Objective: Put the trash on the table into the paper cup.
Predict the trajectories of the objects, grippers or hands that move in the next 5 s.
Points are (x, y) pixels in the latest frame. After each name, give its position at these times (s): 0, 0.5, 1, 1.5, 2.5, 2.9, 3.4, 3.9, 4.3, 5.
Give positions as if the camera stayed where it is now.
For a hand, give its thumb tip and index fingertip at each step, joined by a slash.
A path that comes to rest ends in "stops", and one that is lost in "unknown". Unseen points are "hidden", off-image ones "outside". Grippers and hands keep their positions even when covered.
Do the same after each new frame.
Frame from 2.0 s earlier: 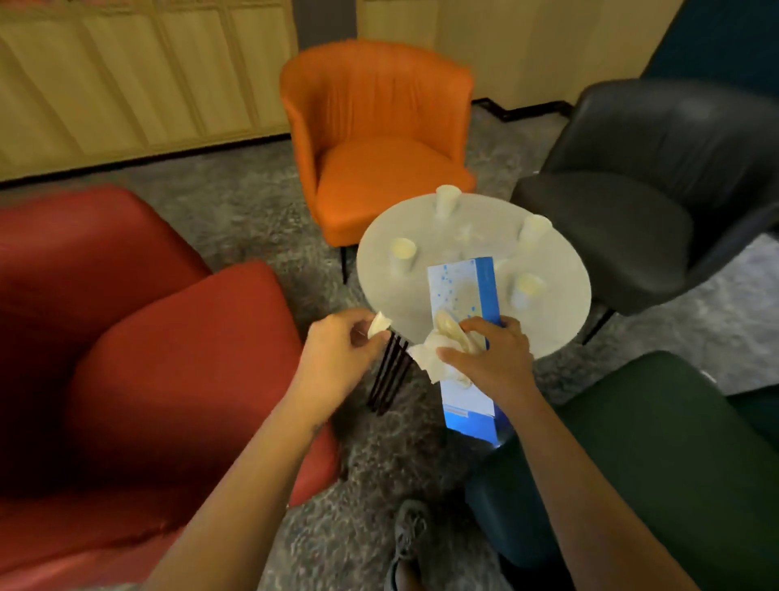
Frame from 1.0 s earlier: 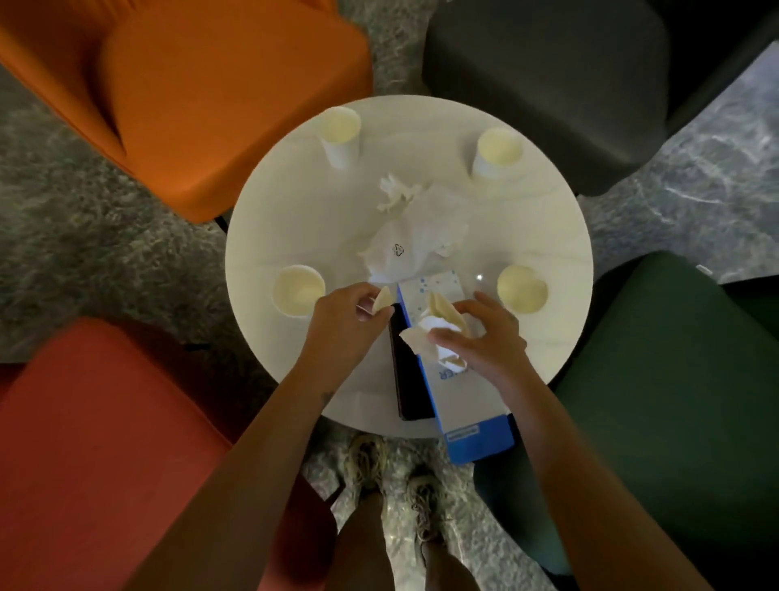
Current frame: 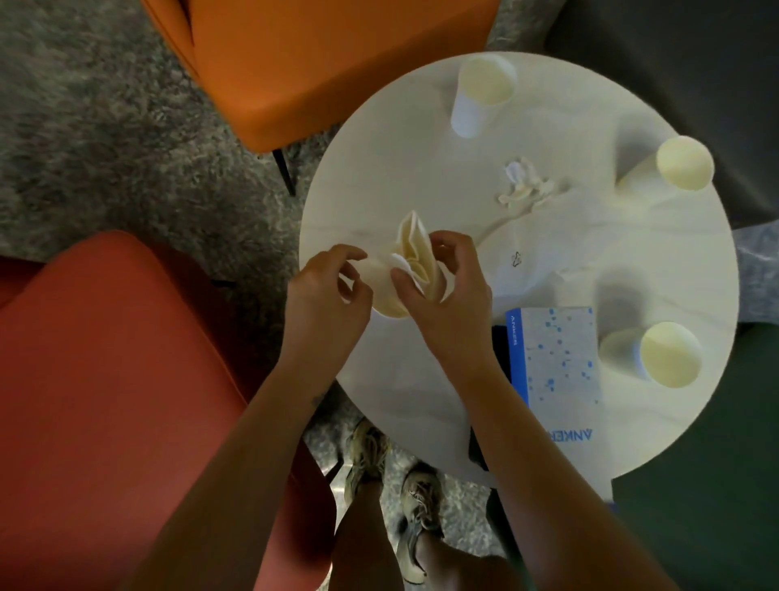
bunch of folded tissues: (414, 256) (400, 291) (413, 288) (430, 290) (443, 220) (465, 170) (461, 162) (461, 157) (458, 179) (503, 159)
white paper cup: (387, 290) (387, 290) (387, 290) (425, 299) (440, 232) (459, 183) (459, 180) (454, 184) (454, 191) (501, 169)
crumpled white tissue: (525, 185) (525, 185) (525, 185) (525, 185) (525, 185) (519, 176) (505, 137) (477, 131) (487, 134) (556, 123)
translucent plastic wrapper: (542, 244) (542, 244) (542, 244) (542, 244) (542, 244) (542, 244) (542, 244) (542, 244) (542, 244) (518, 253)
left hand: (360, 281)/(366, 255) (381, 299)/(375, 269) (386, 301)/(373, 252) (439, 326)/(416, 262) (458, 256)/(427, 195) (479, 203)/(448, 152) (482, 209)/(445, 144) (460, 198)/(455, 149) (462, 204)/(470, 166) (534, 198)/(493, 131)
right hand: (388, 270)/(421, 242) (408, 298)/(438, 263) (451, 287)/(460, 271) (477, 259)/(481, 267) (524, 220)/(531, 207) (516, 183)/(529, 154) (495, 140)/(511, 147) (474, 160)/(468, 184) (482, 165)/(471, 164) (521, 256)/(558, 219)

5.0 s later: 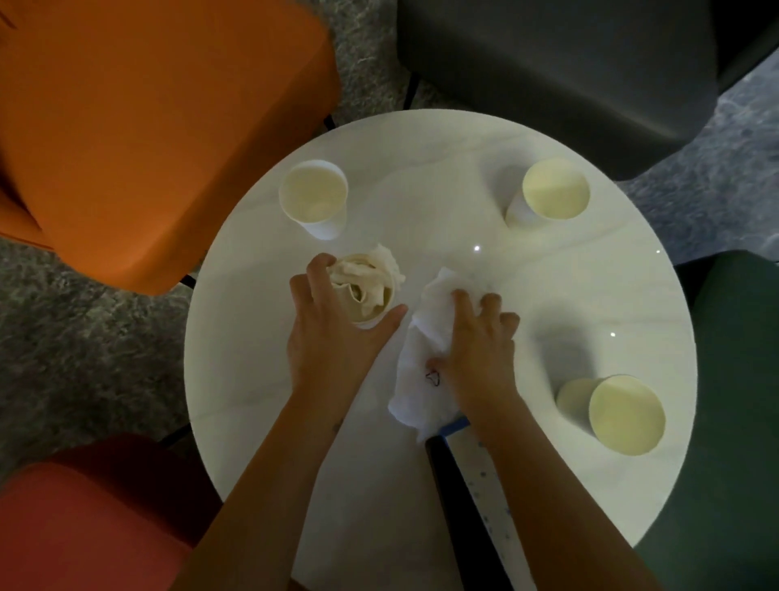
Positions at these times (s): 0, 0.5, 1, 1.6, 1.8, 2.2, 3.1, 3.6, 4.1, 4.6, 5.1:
bunch of folded tissues: (355, 290) (344, 278) (331, 263) hidden hidden hidden hidden hidden hidden hidden hidden
white paper cup: (363, 292) (362, 283) (362, 283) (362, 283) (343, 274) (349, 289) (312, 193) (281, 153) (345, 205) (394, 177) (459, 184)
white paper cup: (314, 197) (314, 197) (314, 197) (314, 197) (314, 197) (314, 197) (328, 204) (336, 207) (360, 228) (405, 201) (484, 215)
white paper cup: (549, 194) (549, 194) (549, 194) (549, 194) (549, 194) (549, 194) (549, 194) (549, 194) (549, 194) (552, 195) (492, 253)
crumpled white tissue: (372, 271) (311, 222) (311, 222) (319, 238) (321, 242) hidden hidden hidden (365, 146) (430, 140) (524, 139)
translucent plastic wrapper: (428, 353) (445, 310) (423, 280) (393, 285) (390, 282) (349, 283) (304, 181) (270, 136) (340, 196) (392, 168) (464, 174)
left hand: (411, 308)/(336, 255) (398, 313)/(386, 246) (441, 324)/(454, 252) (402, 299)/(401, 276) (360, 294)/(373, 231) (369, 325)/(365, 232) (332, 239)/(323, 141) (301, 189)/(291, 101) (355, 248)/(354, 157) (413, 219)/(413, 109) (488, 227)/(481, 133)
right hand: (437, 344)/(458, 288) (488, 314)/(467, 280) (442, 295)/(429, 295) (398, 295)/(408, 286) (404, 292)/(412, 291) (357, 292)/(368, 290) (406, 234)/(407, 192) (276, 205)/(331, 173) (312, 222)/(352, 192) (504, 182)/(607, 178) (460, 259)/(513, 220)

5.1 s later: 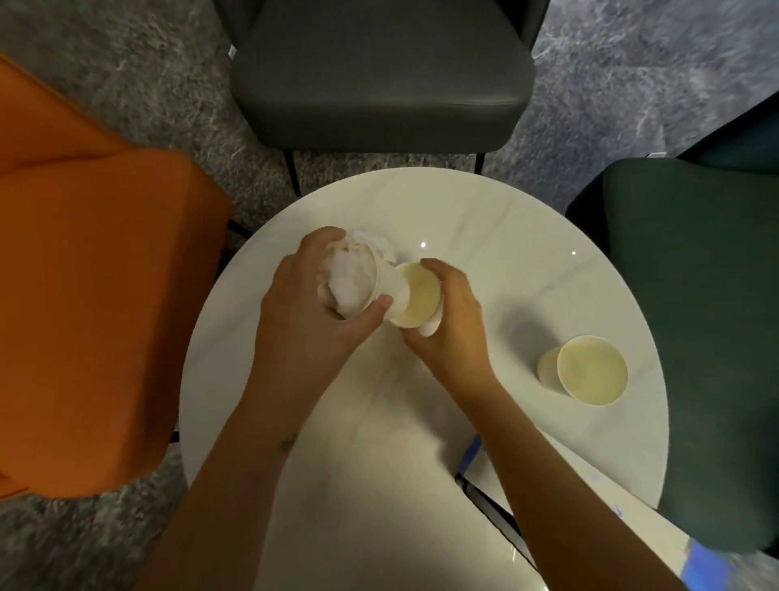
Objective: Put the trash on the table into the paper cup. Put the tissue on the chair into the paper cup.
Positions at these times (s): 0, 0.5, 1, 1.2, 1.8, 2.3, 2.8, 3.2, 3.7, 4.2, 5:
white paper cup: (353, 280) (440, 317) (546, 310) (594, 325) (583, 344) (538, 344) stops
white paper cup: (387, 290) (462, 332) (586, 332) (651, 354) (614, 365) (569, 367) (569, 367) hidden hidden hidden hidden
white paper cup: (417, 297) (474, 345) (583, 342) (653, 368) (620, 372) (571, 372) (571, 372) hidden hidden hidden hidden
white paper cup: (585, 370) (585, 370) (588, 371) (598, 367) (622, 376) (574, 376) (574, 376) hidden hidden hidden hidden
crumpled white tissue: (375, 246) (465, 273) (578, 280) (641, 301) (635, 304) hidden hidden hidden hidden hidden hidden
translucent plastic wrapper: (351, 277) (440, 315) (552, 309) (607, 326) (593, 344) (558, 346) stops
left hand: (395, 298)/(349, 229) (473, 342)/(436, 276) (587, 344)/(561, 264) (660, 367)/(615, 280) (619, 382)/(597, 299) (599, 390)/(569, 290) outside unknown
right hand: (395, 317)/(418, 263) (416, 349)/(493, 262) (562, 405)/(599, 325) (562, 377)/(593, 336) (560, 369)/(650, 309) (595, 384)/(643, 316) outside unknown

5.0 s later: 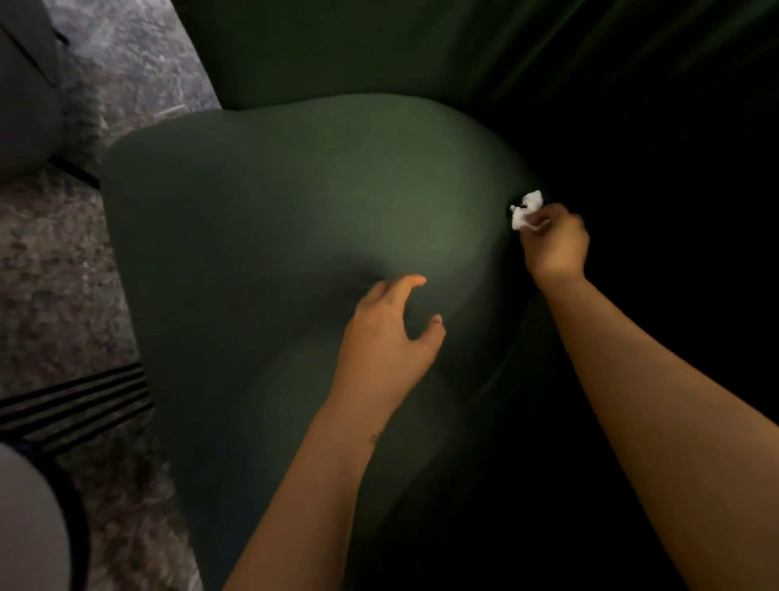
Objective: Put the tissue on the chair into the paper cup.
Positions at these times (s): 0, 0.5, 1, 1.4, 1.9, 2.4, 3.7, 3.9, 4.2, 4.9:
small crumpled tissue ball: (527, 211) (41, 291) hidden hidden outside outside outside outside outside hidden
left hand: (437, 316)/(424, 275) (65, 345)/(35, 240) unknown
right hand: (527, 224)/(532, 220) (95, 330)/(71, 290) unknown

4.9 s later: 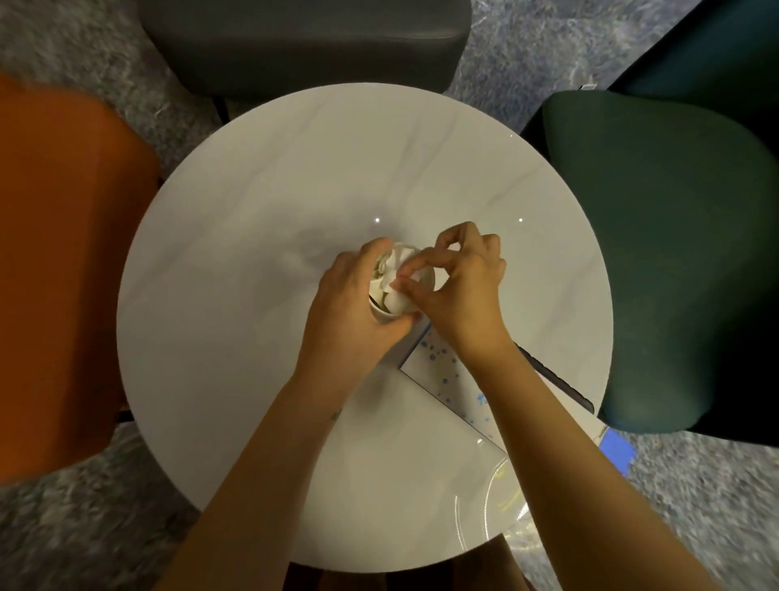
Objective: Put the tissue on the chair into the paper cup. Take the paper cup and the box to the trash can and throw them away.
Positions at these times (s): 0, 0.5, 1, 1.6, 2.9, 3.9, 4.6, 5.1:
white and blue Anker box: (475, 396) (475, 396) (501, 403) (498, 387) (507, 327) (488, 298) (485, 299) (595, 223)
black plastic tray: (550, 377) (550, 377) (550, 377) (550, 377) (684, 382) (623, 292) (619, 285) hidden
white paper cup: (399, 283) (400, 280) (381, 297) (376, 284) (372, 277) (376, 278) (387, 283) (490, 153)
crumpled white tissue: (397, 271) (405, 267) (388, 286) (378, 265) (375, 263) hidden hidden hidden
translucent plastic wrapper: (397, 296) (401, 294) (384, 305) (377, 287) (373, 282) (374, 279) (388, 283) (489, 145)
left hand: (420, 308)/(396, 246) (418, 309)/(399, 263) (400, 323)/(378, 281) (400, 308)/(366, 243) (506, 318)/(486, 252) (391, 283)/(381, 243) (407, 301)/(392, 243) (525, 169)/(508, 56)
right hand: (389, 278)/(399, 268) (409, 278)/(438, 253) (481, 399)/(491, 321) (480, 375)/(495, 330) (509, 311)/(540, 297) (486, 303)/(543, 235) (486, 306)/(543, 236) (594, 203)/(735, 78)

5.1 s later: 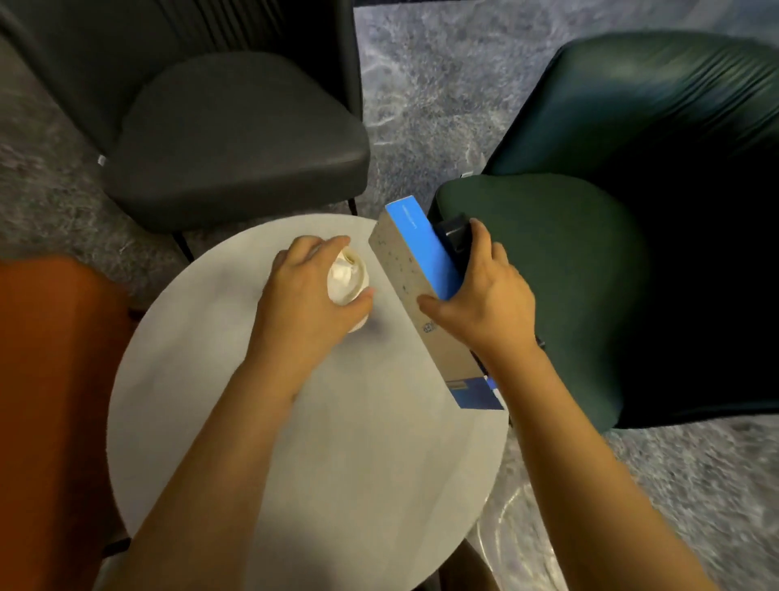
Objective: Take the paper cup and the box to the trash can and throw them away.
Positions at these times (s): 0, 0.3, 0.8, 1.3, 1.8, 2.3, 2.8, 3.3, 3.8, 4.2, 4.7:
white and blue Anker box: (430, 305) (601, 243) outside outside outside outside outside outside outside outside outside
black plastic tray: (460, 244) (693, 118) outside outside outside hidden hidden outside outside outside outside
white paper cup: (347, 283) (470, 148) outside outside outside outside outside outside outside outside outside
white paper cup: (354, 319) (454, 219) outside outside outside outside outside outside outside outside outside
translucent plastic wrapper: (344, 279) (470, 129) outside outside outside outside outside outside outside outside outside
left hand: (369, 289)/(343, 231) (514, 161)/(490, 70) outside outside outside outside outside outside outside outside outside
right hand: (422, 294)/(472, 216) (581, 206)/(696, 82) outside outside unknown

